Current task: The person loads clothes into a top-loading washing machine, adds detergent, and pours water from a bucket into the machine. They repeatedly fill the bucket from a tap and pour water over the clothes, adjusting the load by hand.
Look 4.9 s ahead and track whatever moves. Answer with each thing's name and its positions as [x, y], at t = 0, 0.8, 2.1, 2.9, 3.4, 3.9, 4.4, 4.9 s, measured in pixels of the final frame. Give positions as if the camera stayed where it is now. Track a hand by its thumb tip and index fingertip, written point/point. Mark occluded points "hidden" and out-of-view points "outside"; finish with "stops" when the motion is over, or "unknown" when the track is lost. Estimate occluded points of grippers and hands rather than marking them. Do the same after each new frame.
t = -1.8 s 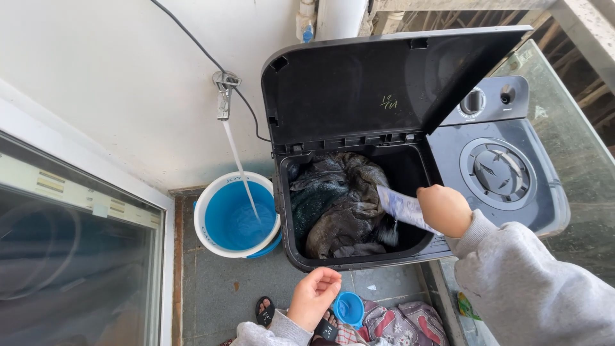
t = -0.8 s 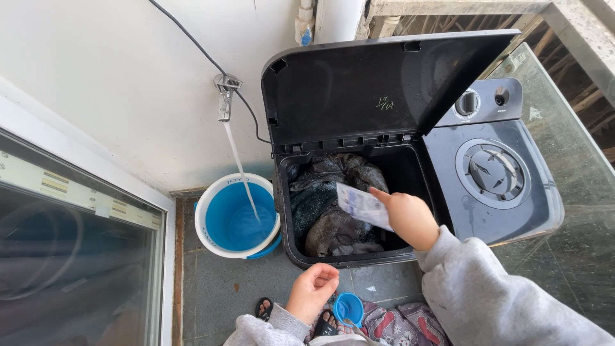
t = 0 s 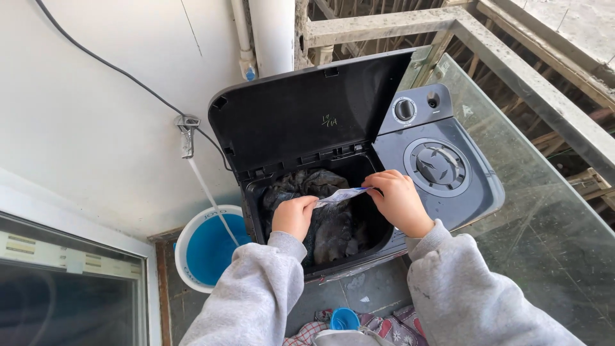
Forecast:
blue Surf Excel detergent sachet: [339, 196] [360, 189] [348, 189] [272, 277] outside outside outside outside
left hand: [314, 203]/[318, 199] [324, 191]/[329, 187] [313, 190]/[316, 186] [261, 262]/[269, 259] outside outside outside outside
right hand: [370, 190]/[366, 188] [379, 186]/[376, 178] [373, 179]/[373, 177] [305, 279]/[294, 270] outside outside outside outside

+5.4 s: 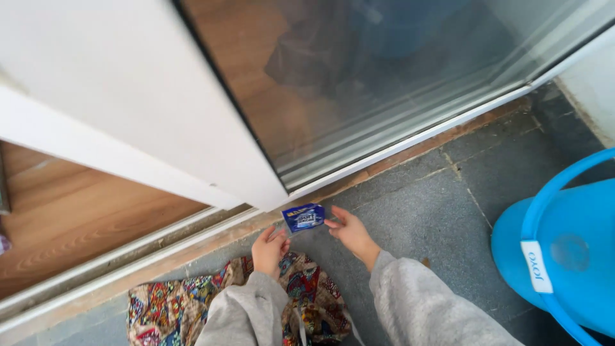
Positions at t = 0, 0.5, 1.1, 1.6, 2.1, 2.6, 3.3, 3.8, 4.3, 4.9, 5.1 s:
blue Surf Excel detergent sachet: [304, 217] [341, 202] [341, 202] hidden hidden hidden hidden hidden hidden hidden hidden
left hand: [285, 235]/[273, 229] [483, 219]/[479, 216] unknown
right hand: [330, 232]/[334, 207] [507, 256]/[490, 238] unknown

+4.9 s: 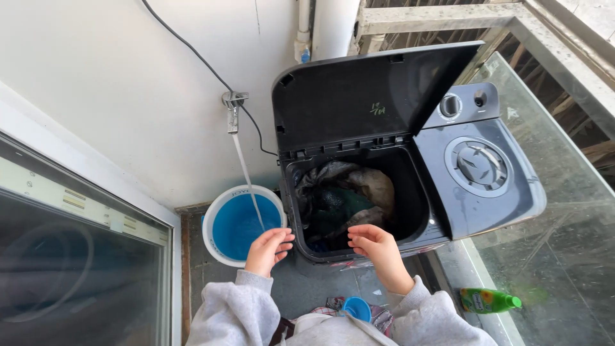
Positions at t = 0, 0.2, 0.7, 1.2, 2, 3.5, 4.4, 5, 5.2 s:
left hand: [282, 231]/[290, 230] [293, 248]/[300, 245] [253, 267]/[260, 261] [207, 293]/[217, 284] [213, 294]/[221, 285] [248, 299]/[255, 290] [249, 286]/[256, 278] [256, 286]/[263, 279] [257, 287]/[264, 280]
right hand: [354, 236]/[347, 230] [362, 245]/[355, 238] [328, 267]/[323, 255] [287, 302]/[282, 290] [305, 291]/[299, 280] [331, 294]/[325, 283] [334, 285]/[328, 275] [336, 289]/[331, 277] [336, 289]/[331, 278]

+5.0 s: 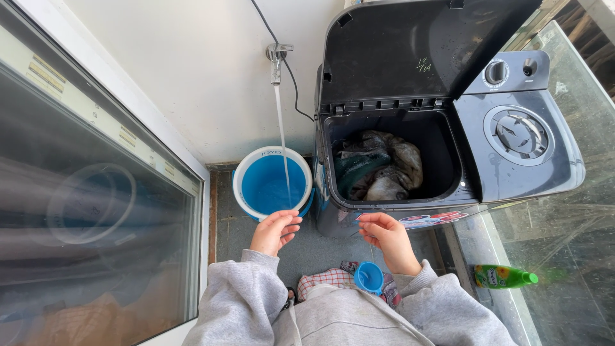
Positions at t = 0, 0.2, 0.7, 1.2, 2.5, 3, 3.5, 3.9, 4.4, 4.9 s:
left hand: [291, 217]/[296, 213] [292, 219]/[298, 214] [292, 220]/[298, 216] [290, 221]/[296, 216] [289, 221]/[295, 216] [284, 216]/[291, 214] [306, 196]/[314, 196] [316, 200]/[322, 199] [329, 214]/[330, 210] [329, 199]/[319, 190]
right hand: [364, 227]/[359, 218] [364, 229]/[359, 219] [364, 229]/[360, 221] [362, 229]/[358, 219] [358, 230]/[354, 222] [352, 239]/[350, 230] [380, 211]/[376, 206] [389, 189]/[384, 186] [392, 184]/[386, 182] [397, 185]/[392, 184]

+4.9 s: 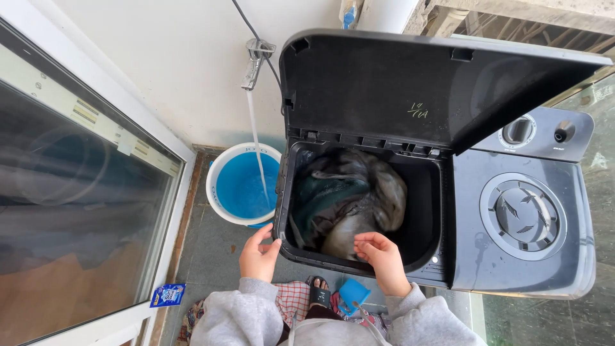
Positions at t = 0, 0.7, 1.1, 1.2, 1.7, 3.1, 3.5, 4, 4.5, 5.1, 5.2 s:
bundle of wet grey and green clothes: [348, 203] [348, 203] [348, 203] [348, 203] [347, 203] [338, 194] stops
left hand: [277, 241]/[271, 225] [275, 244]/[273, 226] [275, 244]/[273, 226] [275, 244]/[273, 226] [274, 247]/[272, 228] [275, 243]/[273, 224] [277, 243]/[272, 224] [277, 243]/[273, 224] [225, 252]/[229, 236] [163, 212]/[174, 202] [168, 215]/[178, 206]
right hand: [360, 243]/[355, 239] [359, 242]/[353, 238] [358, 242]/[353, 238] [357, 242]/[353, 238] [382, 224]/[399, 219] [304, 234]/[318, 235] [390, 220]/[391, 222] [385, 225]/[387, 203] [323, 195]/[331, 201] [220, 113]/[210, 143] [233, 105]/[222, 133]

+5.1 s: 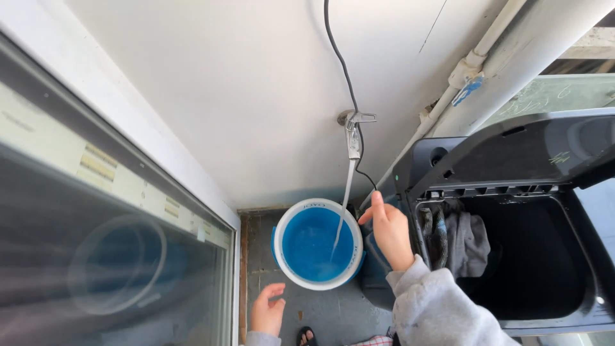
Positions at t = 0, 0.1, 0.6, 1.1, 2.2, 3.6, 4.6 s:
blue bucket with white rim: [318, 244] [318, 244] [318, 244] [318, 244] [318, 244] [299, 252] [410, 290]
left hand: [280, 301]/[285, 286] [279, 301]/[284, 287] [275, 302]/[277, 293] [280, 286]/[286, 278] [290, 298]/[294, 293] [245, 261]/[235, 262] outside/[490, 328]
right hand: [376, 192]/[360, 223] [370, 179]/[358, 208] [342, 174]/[340, 174] [380, 144]/[383, 118] [342, 268]/[352, 274] [347, 277]/[356, 267] [504, 300]/[477, 295]

